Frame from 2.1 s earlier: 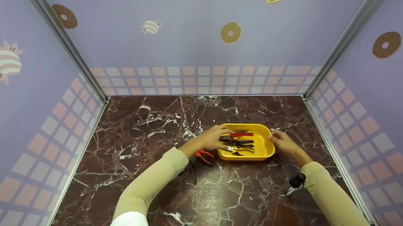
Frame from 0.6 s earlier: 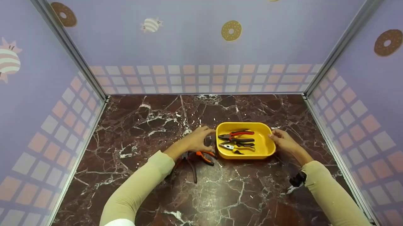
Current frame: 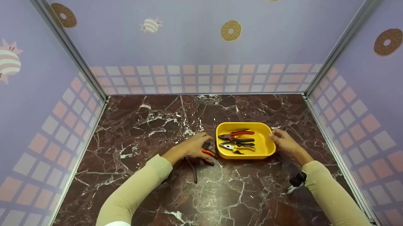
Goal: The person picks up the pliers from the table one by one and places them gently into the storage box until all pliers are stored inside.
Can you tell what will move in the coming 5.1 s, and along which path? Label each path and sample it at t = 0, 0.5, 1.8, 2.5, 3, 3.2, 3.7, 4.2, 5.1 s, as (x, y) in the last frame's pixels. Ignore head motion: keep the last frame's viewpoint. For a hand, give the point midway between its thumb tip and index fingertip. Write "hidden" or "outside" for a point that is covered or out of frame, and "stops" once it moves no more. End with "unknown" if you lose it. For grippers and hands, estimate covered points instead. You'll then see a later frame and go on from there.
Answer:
left hand: (210, 146) (207, 151) (204, 153) stops

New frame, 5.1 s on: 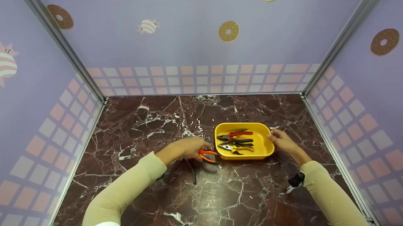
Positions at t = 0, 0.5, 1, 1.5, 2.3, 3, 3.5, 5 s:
orange and black handled pliers: (203, 154) (205, 151) (208, 145) (214, 142) (223, 135) (233, 132) (237, 135) (241, 148)
left hand: (203, 154) (205, 151) (211, 145) (215, 141) (226, 135) (235, 131) (239, 133) (240, 147)

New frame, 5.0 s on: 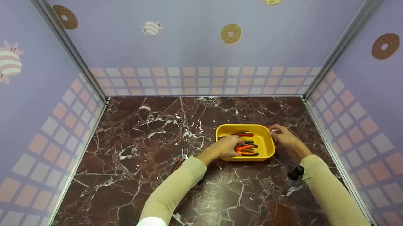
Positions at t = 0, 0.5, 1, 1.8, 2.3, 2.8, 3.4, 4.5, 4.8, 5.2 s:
left hand: (241, 148) (239, 150) (240, 150) (241, 150) (242, 148) (234, 144) (223, 142) (207, 141) (203, 141) (198, 144)

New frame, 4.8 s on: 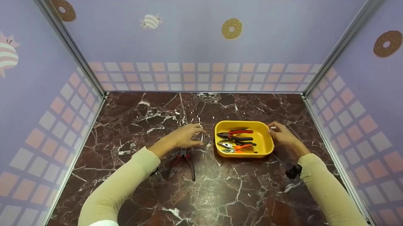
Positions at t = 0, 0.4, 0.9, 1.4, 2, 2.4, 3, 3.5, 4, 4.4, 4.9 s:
left hand: (202, 137) (197, 140) (191, 143) (189, 149) (184, 148) (184, 148) (185, 157) (184, 157) (185, 156) stops

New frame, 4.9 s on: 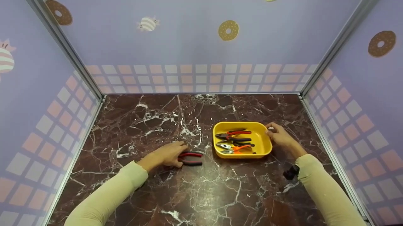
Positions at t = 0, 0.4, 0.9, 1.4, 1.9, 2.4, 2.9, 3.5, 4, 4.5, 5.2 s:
dark red and black handled cutting pliers: (184, 158) (184, 154) (187, 147) (188, 145) (193, 138) (197, 135) (200, 134) (204, 134) (204, 134) (206, 134) (209, 134)
left hand: (183, 155) (183, 151) (186, 146) (187, 143) (192, 138) (196, 135) (200, 133) (204, 133) (204, 133) (206, 134) (209, 134)

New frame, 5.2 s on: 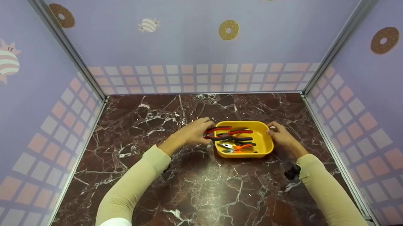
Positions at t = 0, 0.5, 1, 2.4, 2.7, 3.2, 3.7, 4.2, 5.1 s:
dark red and black handled cutting pliers: (210, 134) (213, 134) (215, 135) (224, 134) (227, 133) (231, 131) (236, 134) (238, 140) (235, 141)
left hand: (210, 133) (212, 133) (215, 133) (224, 132) (227, 130) (232, 129) (236, 132) (238, 137) (234, 140)

